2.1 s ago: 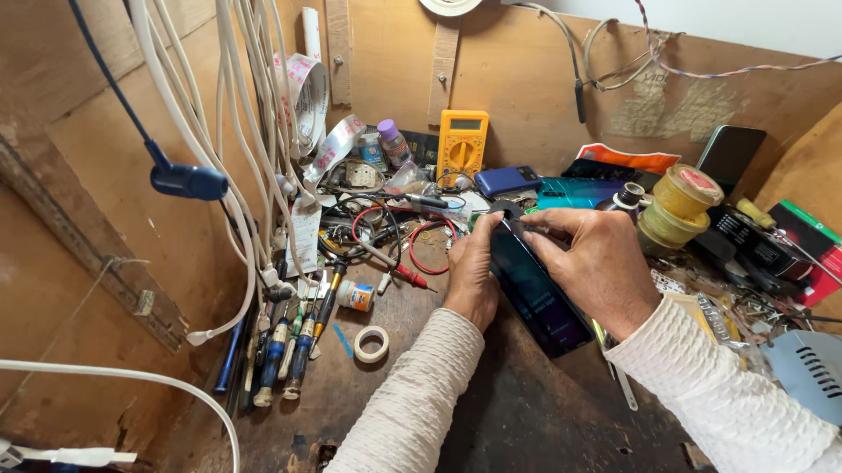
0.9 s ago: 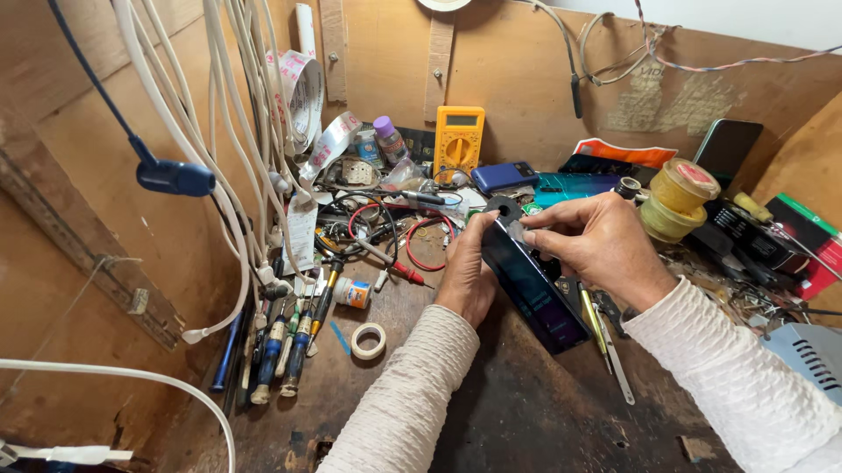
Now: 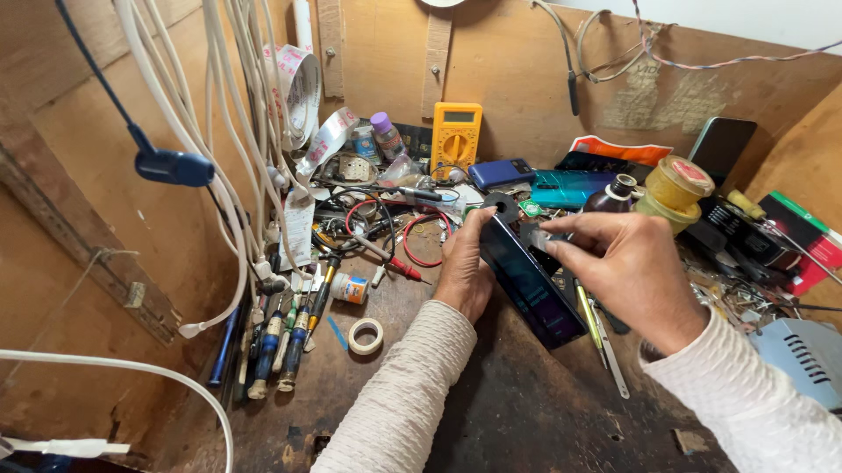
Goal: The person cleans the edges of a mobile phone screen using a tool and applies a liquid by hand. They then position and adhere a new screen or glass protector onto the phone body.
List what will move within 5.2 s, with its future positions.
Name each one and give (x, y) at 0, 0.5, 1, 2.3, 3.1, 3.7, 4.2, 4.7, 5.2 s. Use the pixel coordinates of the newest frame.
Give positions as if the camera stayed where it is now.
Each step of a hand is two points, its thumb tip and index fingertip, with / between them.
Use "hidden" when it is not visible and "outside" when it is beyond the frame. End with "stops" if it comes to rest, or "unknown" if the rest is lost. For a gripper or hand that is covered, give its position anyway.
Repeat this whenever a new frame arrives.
thin metal pry tool with blue and yellow label: (555, 240) (555, 250) (552, 260) (566, 277) (573, 278) (612, 309) (628, 341) (629, 345) (630, 350)
right hand: (551, 248)/(549, 225) (541, 257)/(538, 234) (549, 270)/(548, 247) (564, 280)/(557, 265) (571, 284)/(569, 260) (607, 320)/(607, 287) (618, 345)/(622, 318) stops

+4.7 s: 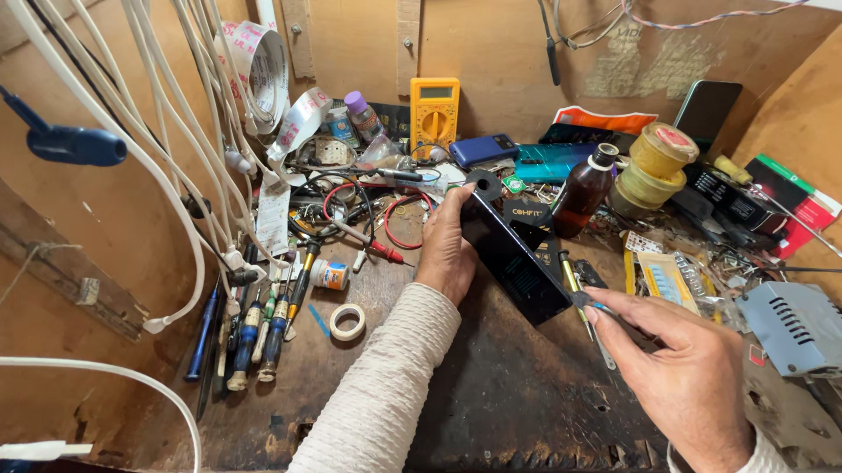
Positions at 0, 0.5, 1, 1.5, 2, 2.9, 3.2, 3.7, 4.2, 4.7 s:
thin metal pry tool with blue and yellow label: (609, 313) (610, 318) (604, 314) (604, 316) (594, 314) (637, 296) (651, 296) hidden hidden hidden
black COMFIT screen protector card: (529, 225) (529, 225) (529, 225) (529, 225) (529, 225) (529, 225) (529, 225) (529, 225) (537, 216) (632, 255)
right hand: (598, 316)/(601, 290) (597, 317)/(597, 291) (590, 318)/(592, 294) (588, 322)/(588, 295) (591, 325)/(585, 296) (629, 300)/(632, 284) (647, 301)/(652, 282) (605, 260)/(619, 249) (540, 246)/(552, 239) (605, 276)/(628, 277)

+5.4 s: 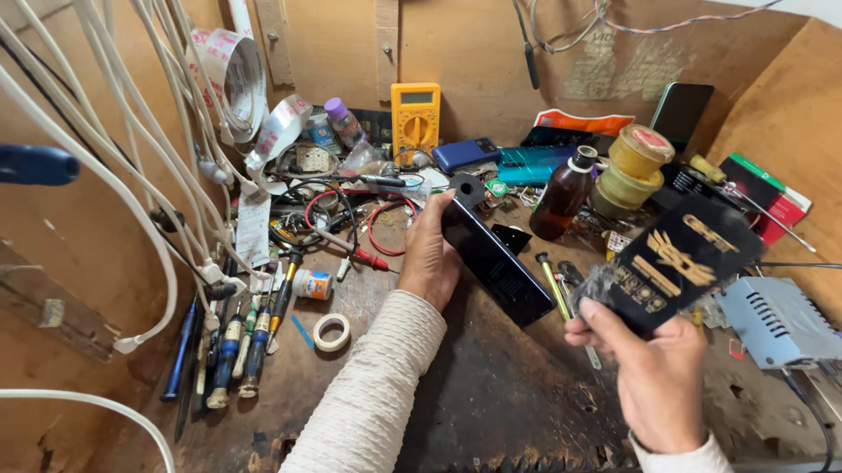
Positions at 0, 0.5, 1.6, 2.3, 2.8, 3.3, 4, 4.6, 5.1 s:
black COMFIT screen protector card: (671, 265) (680, 293) (648, 320) (644, 318) (652, 315) (650, 316) (626, 327) (653, 325) (655, 340)
right hand: (593, 309)/(591, 299) (579, 311)/(590, 298) (567, 313)/(591, 300) (567, 313)/(589, 299) (563, 318)/(578, 305) (561, 314)/(575, 310) (555, 323)/(568, 313) (569, 319)/(584, 302) (568, 320)/(591, 307)

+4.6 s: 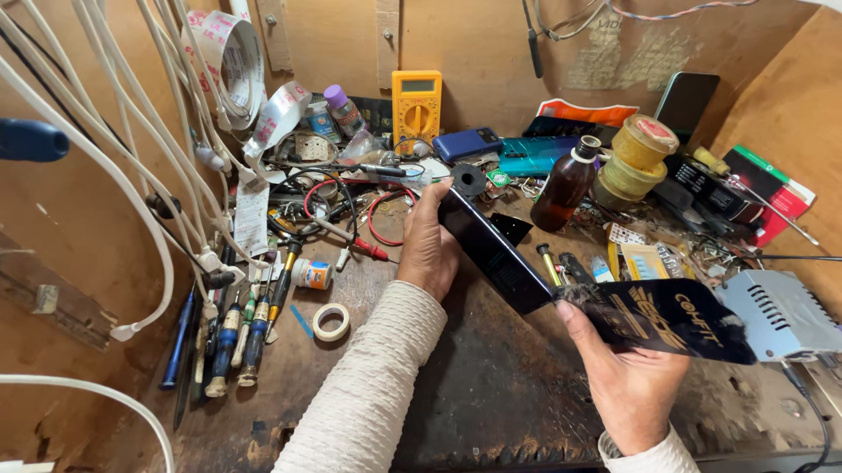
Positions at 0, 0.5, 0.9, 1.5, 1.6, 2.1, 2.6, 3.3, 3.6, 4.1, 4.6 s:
black COMFIT screen protector card: (657, 317) (659, 332) (652, 332) (640, 322) (647, 319) (630, 316) (628, 301) (647, 288) (633, 315) (675, 288) (538, 96)
right hand: (570, 311)/(587, 294) (570, 312)/(593, 299) (567, 310)/(589, 303) (568, 305)/(586, 294) (567, 305)/(584, 292) (563, 297)/(579, 292) (559, 300)/(574, 290) (558, 305)/(568, 291) (560, 310)/(561, 293) (575, 288)/(586, 271) (477, 173)/(483, 170)

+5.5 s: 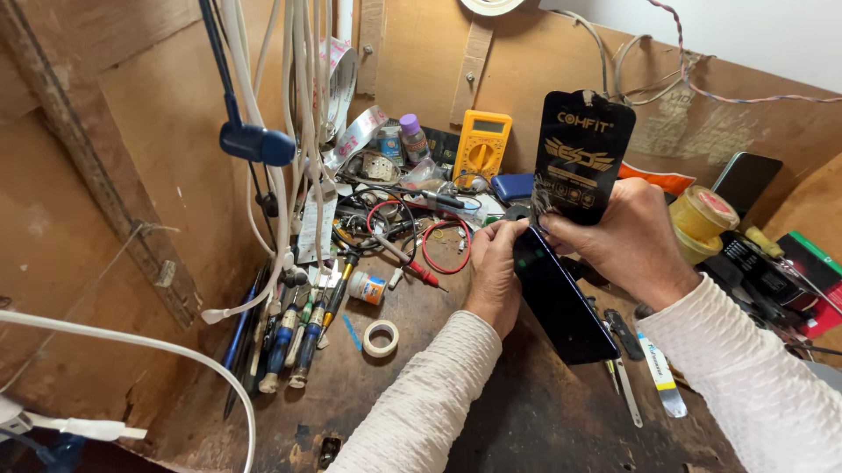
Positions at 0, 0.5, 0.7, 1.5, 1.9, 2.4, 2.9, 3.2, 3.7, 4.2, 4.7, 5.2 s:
black COMFIT screen protector card: (580, 158) (585, 157) (574, 160) (579, 167) (594, 167) (597, 166) (589, 181) (603, 176) (618, 182) (626, 186) (628, 184) (638, 184)
right hand: (546, 221)/(550, 215) (548, 222)/(551, 214) (547, 222)/(553, 216) (555, 235)/(560, 224) (557, 239)/(560, 218) (557, 243)/(557, 228) (563, 244)/(567, 216) (562, 247)/(571, 243) (566, 252)/(567, 234) (570, 253)/(571, 228) (572, 254)/(570, 239) (574, 244)/(577, 233)

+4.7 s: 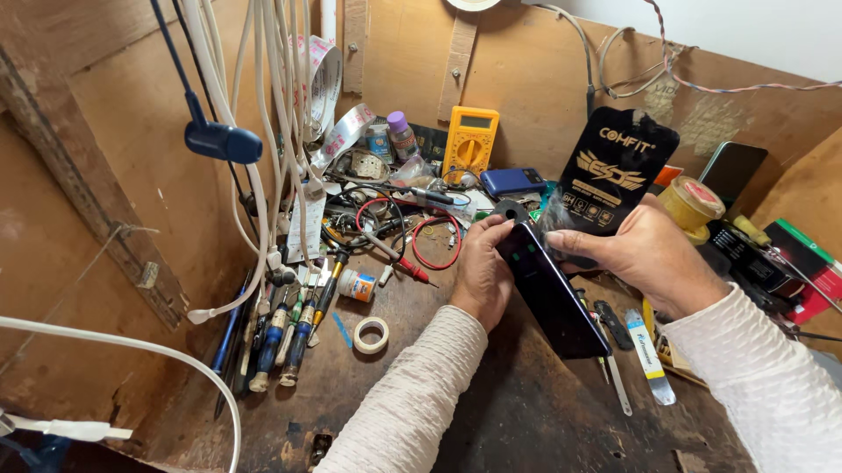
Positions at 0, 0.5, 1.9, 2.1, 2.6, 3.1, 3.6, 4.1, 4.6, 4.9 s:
dark blue smartphone: (550, 292) (553, 290) (550, 290) (549, 289) (547, 289) (548, 290) (546, 286) (547, 288) (532, 294) (534, 300)
black COMFIT screen protector card: (610, 173) (620, 173) (598, 193) (579, 213) (566, 219) (581, 210) (655, 197) (641, 262) (665, 315) (665, 334)
left hand: (506, 222)/(502, 212) (506, 220)/(501, 215) (502, 221)/(497, 217) (501, 222)/(497, 217) (499, 224)/(493, 218) (499, 226)/(492, 220) (492, 222)/(488, 215) (494, 219)/(514, 224) (500, 237)/(492, 238) (507, 239)/(499, 244)
right hand: (557, 245)/(555, 230) (559, 235)/(562, 224) (555, 243)/(564, 231) (551, 241)/(558, 231) (551, 245)/(560, 237) (555, 245)/(564, 239) (576, 245)/(580, 239) (638, 302)/(642, 289) (667, 337)/(691, 331) (614, 358)/(668, 303)

